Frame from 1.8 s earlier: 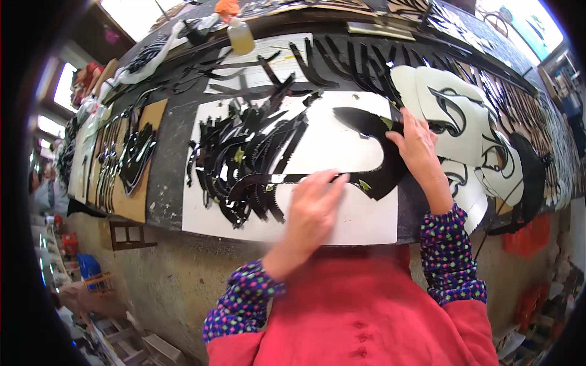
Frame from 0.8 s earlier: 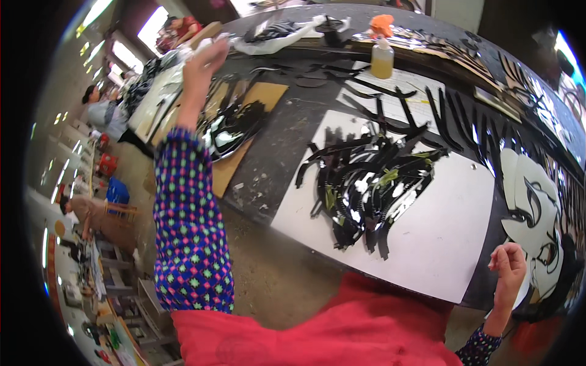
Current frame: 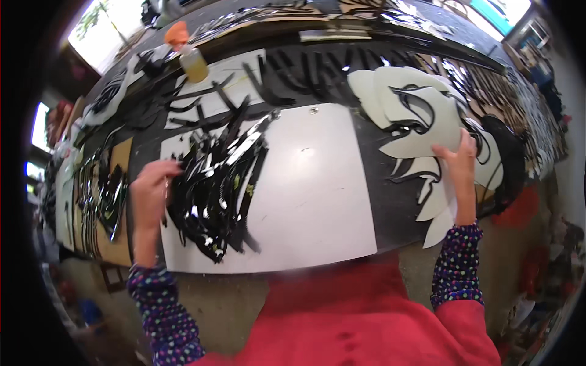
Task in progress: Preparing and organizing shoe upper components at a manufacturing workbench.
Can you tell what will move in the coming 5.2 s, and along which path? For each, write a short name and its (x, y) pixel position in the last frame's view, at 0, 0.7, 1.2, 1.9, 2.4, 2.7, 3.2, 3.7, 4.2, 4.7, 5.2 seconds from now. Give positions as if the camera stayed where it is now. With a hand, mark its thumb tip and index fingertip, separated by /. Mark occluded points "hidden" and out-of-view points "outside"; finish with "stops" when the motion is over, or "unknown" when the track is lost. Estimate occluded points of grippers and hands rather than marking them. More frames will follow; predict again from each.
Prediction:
black curved shoe panel with white backing: (430, 128) (390, 188) (380, 171) (381, 173) (388, 181) (374, 165) (368, 161) (372, 160) (374, 160) stops
glossy black curved strip: hidden (285, 208) (288, 207) (285, 208) (277, 197) stops
left hand: (164, 182)/(170, 176) (291, 216)/(297, 198) (300, 221)/(306, 206) (302, 222)/(310, 206) (287, 211)/(289, 201) (289, 216)/(290, 204) (288, 222)/(292, 203) (288, 220)/(292, 202) (287, 221)/(292, 203) (290, 219)/(301, 200) (291, 216)/(303, 198)
right hand: (437, 145)/(461, 130) (419, 216)/(410, 203) (356, 204)/(356, 195) (346, 207)/(356, 209) (320, 216)/(334, 209) (325, 205)/(336, 200) (325, 201)/(338, 197) (322, 196)/(337, 196) stops

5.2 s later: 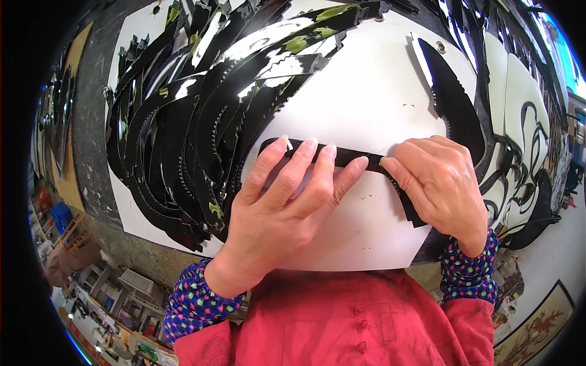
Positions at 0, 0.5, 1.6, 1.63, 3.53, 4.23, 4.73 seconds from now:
black curved shoe panel with white backing: (469, 143) (462, 134) (420, 115) (419, 119) (61, 119) stops
glossy black curved strip: (300, 145) (297, 148) (298, 164) (300, 167) hidden hidden hidden
black curved shoe panel with white backing: hidden hidden hidden hidden (522, 96) (501, 287) (466, 241)
left hand: (321, 183)/(354, 159) (326, 183)/(348, 154) (303, 212)/(329, 196) (316, 219)/(342, 204) (239, 113)/(291, 105) (471, 273)/(510, 268) (411, 250)/(419, 234)
right hand: (388, 163)/(407, 169) (384, 161)/(404, 168) (396, 71)/(397, 45) (427, 80)/(439, 55) (519, 111)/(521, 101) (545, 323)/(546, 304) (410, 243)/(438, 215)

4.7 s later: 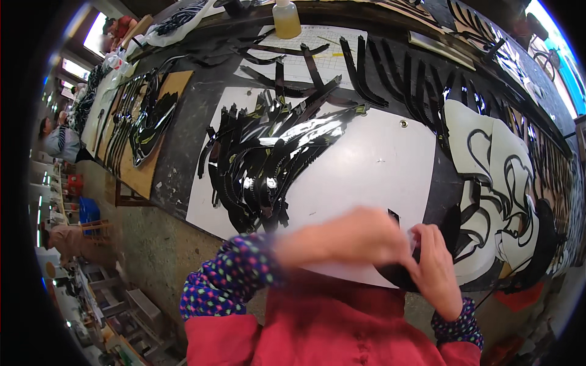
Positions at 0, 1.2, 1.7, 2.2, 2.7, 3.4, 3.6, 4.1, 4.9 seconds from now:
black curved shoe panel with white backing: (440, 247) (448, 189) (436, 182) stops
left hand: (391, 246)/(399, 238) (357, 200)/(361, 195) (360, 200)/(363, 192) (360, 198)/(364, 190) (359, 197)/(363, 189) (352, 199)/(363, 188) (347, 206)/(364, 191) (345, 216)/(370, 203) (350, 219)/(371, 202)
right hand: (397, 254)/(415, 230) (402, 212)/(410, 211) (389, 209)/(398, 213) (390, 207)/(399, 212) stops

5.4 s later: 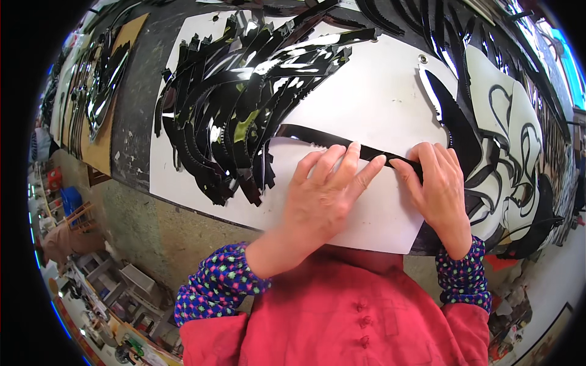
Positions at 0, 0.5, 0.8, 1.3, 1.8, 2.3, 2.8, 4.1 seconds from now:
black curved shoe panel with white backing: (467, 151) (460, 146) (488, 193) (479, 164) (473, 148) (492, 238) (490, 278) (120, 58)
glossy black curved strip: (325, 140) (319, 143) (342, 177) (354, 178) (361, 171) (329, 193) (311, 180) hidden
left hand: (348, 184)/(374, 155) (347, 208)/(361, 184) (383, 244)/(387, 227) (385, 213)/(388, 212) (416, 210)/(423, 205) (477, 244)/(477, 207) (493, 238)/(486, 90) (115, 84)/(123, 40)
right hand: (397, 163)/(416, 164) (390, 123)/(376, 89) (404, 128)/(402, 104) (409, 108)/(405, 88) (460, 102)/(456, 88) (493, 140)/(494, 108) (550, 183)/(544, 126) (502, 146)/(513, 137)

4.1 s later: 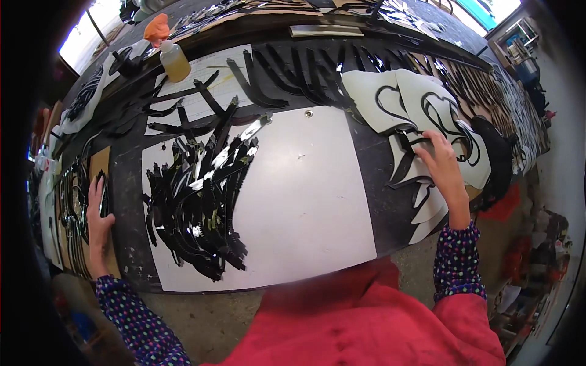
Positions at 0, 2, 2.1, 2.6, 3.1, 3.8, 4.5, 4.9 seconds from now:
black curved shoe panel with white backing: (103, 194) (97, 215) stops
black curved shoe panel with white backing: hidden (362, 241) (345, 244) (472, 176) (401, 194) (396, 188) stops
glossy black curved strip: hidden hidden hidden hidden (271, 237) (274, 231) (247, 268) (256, 279)
glossy black hooked strip: hidden (362, 135) (362, 135) (338, 115) (324, 163) (313, 171) (300, 155) (284, 190)
left hand: (108, 219)/(102, 179) (366, 242)/(353, 205) (348, 247)/(331, 214) (362, 142)/(353, 131) (243, 258)/(249, 249) (298, 238)/(305, 219) (270, 278)/(271, 264) (285, 293)/(274, 278)
right hand: (418, 147)/(425, 133) (373, 195)/(382, 169) (360, 219)/(360, 205) (479, 176)/(466, 168) (372, 219)/(382, 209) (317, 203)/(316, 174) (303, 178)/(301, 160) (360, 218)/(359, 201)

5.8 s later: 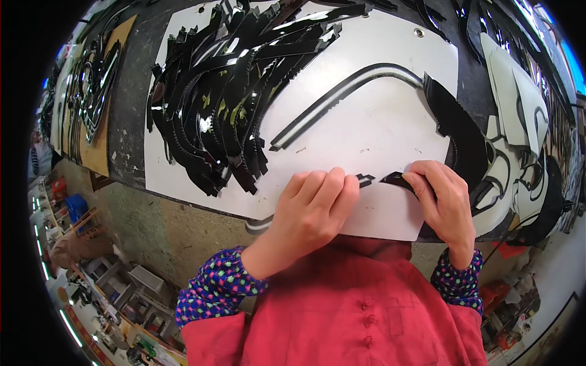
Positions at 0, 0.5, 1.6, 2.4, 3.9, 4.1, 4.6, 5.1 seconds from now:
black curved shoe panel with white backing: (470, 151) (484, 154) (473, 151) (476, 154) (482, 157) (483, 156) (481, 154) (476, 153)
glossy black curved strip: (302, 199) (299, 188) (309, 148) (319, 149) stops
left hand: (342, 192)/(348, 178) (319, 197)/(344, 175) (350, 188)/(375, 172) (362, 192)/(386, 174) (400, 210)/(403, 181) (401, 203)/(406, 176) (400, 199)/(399, 175) (354, 193)/(368, 178)
right hand: (408, 177)/(413, 174) (428, 182)/(433, 179) (410, 178)/(417, 179) (410, 177)/(417, 179) (422, 184)/(430, 185) (421, 183)/(429, 183) (419, 182)/(427, 182) (409, 179)/(418, 180)

